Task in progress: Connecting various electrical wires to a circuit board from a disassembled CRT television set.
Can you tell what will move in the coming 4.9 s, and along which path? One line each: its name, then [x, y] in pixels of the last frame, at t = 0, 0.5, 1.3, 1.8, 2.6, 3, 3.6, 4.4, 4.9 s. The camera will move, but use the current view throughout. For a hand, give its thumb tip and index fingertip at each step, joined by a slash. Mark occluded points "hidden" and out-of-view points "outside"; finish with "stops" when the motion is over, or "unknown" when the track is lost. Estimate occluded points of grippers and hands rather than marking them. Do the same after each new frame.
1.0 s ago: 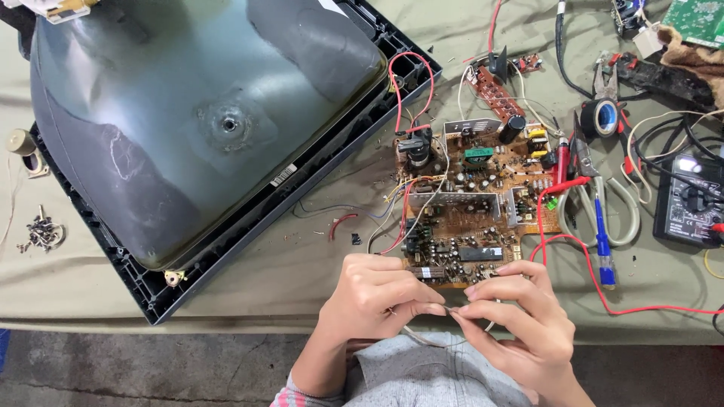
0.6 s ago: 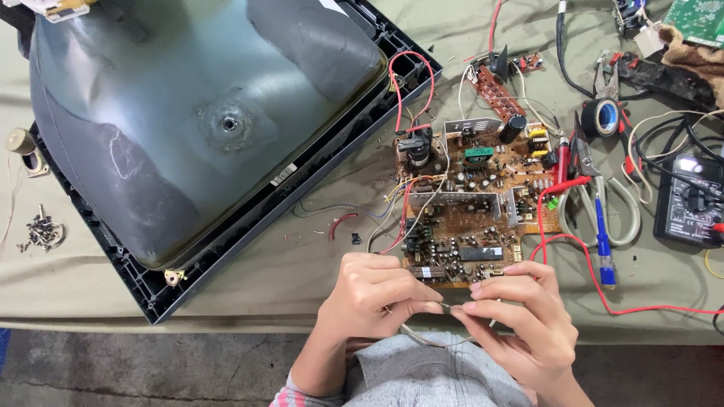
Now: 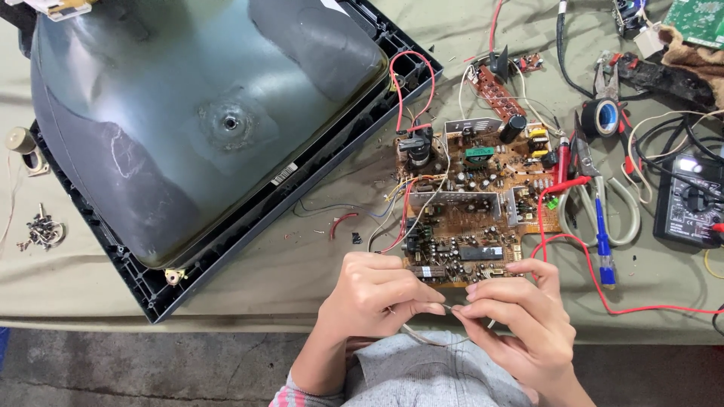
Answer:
left hand: [440, 302]/[436, 303] [442, 304]/[442, 303] [447, 303]/[448, 306] [451, 302]/[444, 302] [450, 300]/[440, 300] [451, 302]/[444, 301] [450, 301]/[443, 303] [453, 306]/[447, 304] [435, 286]/[443, 302]
right hand: [457, 309]/[466, 310] [464, 312]/[473, 314] [469, 307]/[476, 316] [472, 314]/[471, 318] [463, 306]/[478, 308] [469, 313]/[476, 311] [464, 316]/[475, 310] [466, 312]/[473, 312] [482, 307]/[470, 313]

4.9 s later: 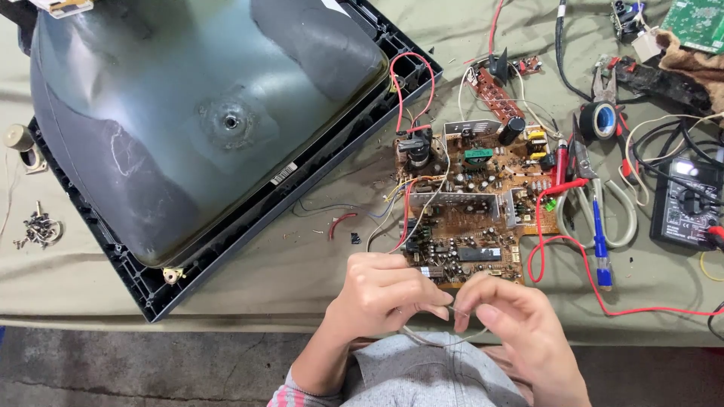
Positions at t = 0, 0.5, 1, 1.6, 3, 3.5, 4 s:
left hand: [432, 286]/[440, 302] [421, 292]/[446, 303] [428, 293]/[450, 304] [452, 303]/[444, 304] [459, 303]/[444, 305] [454, 289]/[443, 294] [458, 290]/[450, 294]
right hand: [479, 307]/[467, 313] [475, 317]/[462, 328] [471, 322]/[474, 328] [469, 313]/[479, 322] [472, 315]/[488, 325] [488, 304]/[480, 295] [501, 293]/[494, 296]

